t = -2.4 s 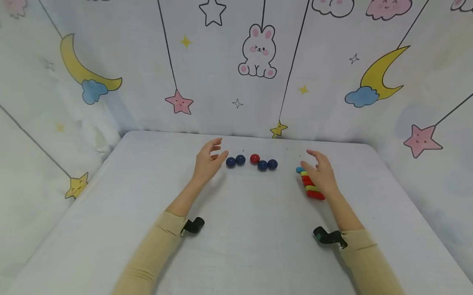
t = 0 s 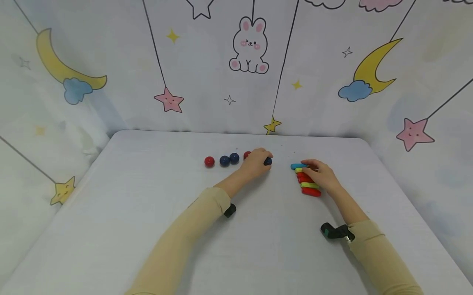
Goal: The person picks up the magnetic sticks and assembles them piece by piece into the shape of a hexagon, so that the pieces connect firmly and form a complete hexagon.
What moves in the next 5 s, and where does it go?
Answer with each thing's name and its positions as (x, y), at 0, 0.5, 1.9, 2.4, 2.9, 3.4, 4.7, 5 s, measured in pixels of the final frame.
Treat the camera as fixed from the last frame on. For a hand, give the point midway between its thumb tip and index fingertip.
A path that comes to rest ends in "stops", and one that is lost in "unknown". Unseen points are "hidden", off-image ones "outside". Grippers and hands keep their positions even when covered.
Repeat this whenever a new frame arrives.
dark blue magnetic ball: (268, 161) (273, 168) (246, 199) (229, 204) (219, 209) stops
light blue magnetic stick: (298, 166) (298, 166) (298, 166) (298, 166) (297, 165) (291, 164) (260, 182) (249, 191)
left hand: (273, 161) (278, 169) (249, 201) (232, 206) (223, 211) stops

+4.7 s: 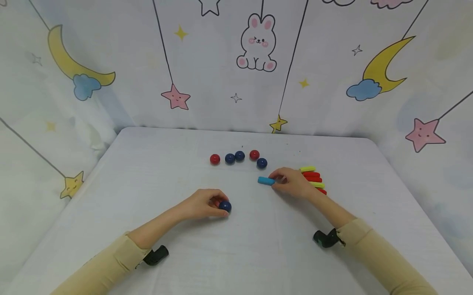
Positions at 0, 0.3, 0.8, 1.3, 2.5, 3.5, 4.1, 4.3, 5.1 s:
light blue magnetic stick: (266, 180) (255, 189) (244, 200) (240, 203) stops
dark blue magnetic ball: (262, 163) (262, 163) (262, 163) (262, 163) (262, 163) (262, 163) (263, 163) (262, 167) (256, 189)
right hand: (273, 183) (262, 191) (250, 201) (246, 202) (266, 173) (264, 163) (263, 164) (263, 167) (256, 190)

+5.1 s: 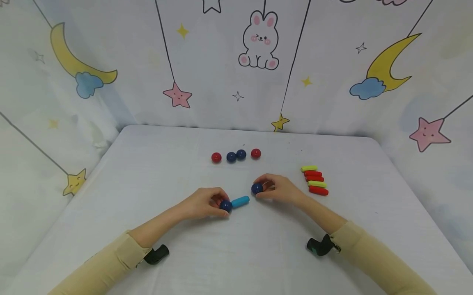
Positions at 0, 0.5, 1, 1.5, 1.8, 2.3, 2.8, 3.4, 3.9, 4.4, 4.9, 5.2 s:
dark blue magnetic ball: (257, 188) (254, 196) (254, 196) (254, 195) (254, 197) (254, 197) (254, 196) (254, 195) (254, 196) (251, 196) (250, 196) (247, 196)
yellow magnetic stick: (309, 168) (309, 168) (309, 168) (309, 168) (309, 168) (309, 168) (308, 168) (307, 168) (298, 165) (274, 179) (263, 191) (261, 192)
left hand: (230, 209) (230, 209) (237, 205) (248, 201) (249, 201) (249, 201) (250, 200) (252, 198) (251, 198) (250, 199) (247, 199) (246, 200)
right hand: (258, 189) (254, 197) (254, 196) (255, 195) (257, 174) (266, 153) (286, 154) (312, 165) (299, 167) (274, 181) (263, 192) (261, 193)

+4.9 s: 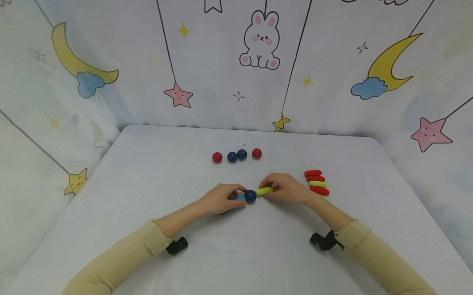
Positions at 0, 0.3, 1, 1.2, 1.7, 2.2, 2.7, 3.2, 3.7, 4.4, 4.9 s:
dark blue magnetic ball: (251, 196) (248, 196) (237, 195) (237, 194) (237, 194) (238, 195) (237, 195) (235, 194) (235, 193) hidden hidden
yellow magnetic stick: (264, 191) (262, 192) (253, 194) (252, 194) (252, 194) (252, 194) (252, 194) (251, 194) (250, 193) (251, 192) (255, 191)
red magnetic ball: (256, 153) (256, 153) (256, 153) (256, 153) (256, 153) (257, 154) (257, 158) (262, 180) (264, 188) stops
left hand: (248, 199) (246, 199) (248, 199) (247, 198) (247, 199) (247, 199) (246, 198) (245, 197) (244, 198) (257, 192) (264, 192)
right hand: (264, 192) (262, 193) (254, 194) (256, 182) (266, 156) (258, 153) (259, 158) (263, 181) (265, 189) (265, 190) (277, 182)

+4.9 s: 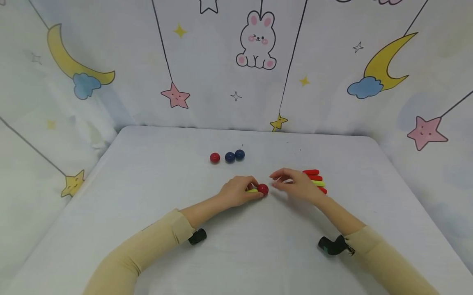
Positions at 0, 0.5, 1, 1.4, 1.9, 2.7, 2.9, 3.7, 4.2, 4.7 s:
dark blue magnetic ball: hidden hidden hidden hidden (185, 202) (177, 206) stops
yellow magnetic stick: (253, 191) (253, 191) (249, 192) (242, 191) (237, 191) hidden hidden hidden hidden hidden
red magnetic ball: (263, 189) (262, 190) (258, 190) (252, 190) (247, 190) (239, 190) (238, 190) stops
red magnetic stick: (311, 172) (309, 173) (304, 168) (280, 175) (262, 187) (253, 190) stops
dark blue magnetic ball: (239, 155) (239, 155) (239, 155) (239, 155) (239, 155) (239, 155) (239, 155) (239, 154) (253, 169) (264, 187)
left hand: (262, 192) (261, 192) (256, 193) (251, 192) (246, 193) stops
right hand: (274, 182) (315, 169) (305, 170) (281, 178) (262, 188) (254, 191) (253, 191) (240, 155) (255, 170) (266, 188)

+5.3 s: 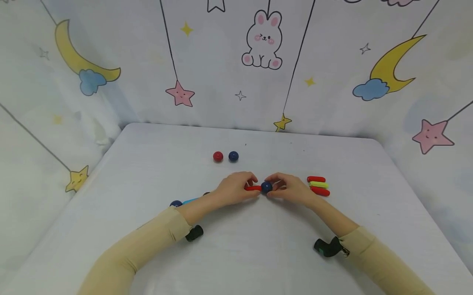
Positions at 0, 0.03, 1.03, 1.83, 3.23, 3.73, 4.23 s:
dark blue magnetic ball: (176, 204) (176, 204) (176, 204) (176, 204) (154, 208) stops
light blue magnetic stick: (190, 201) (190, 201) (190, 201) (190, 201) (170, 203) stops
dark blue magnetic ball: (206, 194) (206, 194) (206, 194) (206, 194) (187, 199) stops
dark blue magnetic ball: (266, 187) (266, 187) (267, 188) (265, 188) (249, 186) stops
red magnetic stick: (316, 179) (316, 179) (314, 179) (287, 180) (262, 187) stops
right hand: (269, 189) (269, 189) (318, 177) (288, 183) (262, 177) (238, 158) (234, 157)

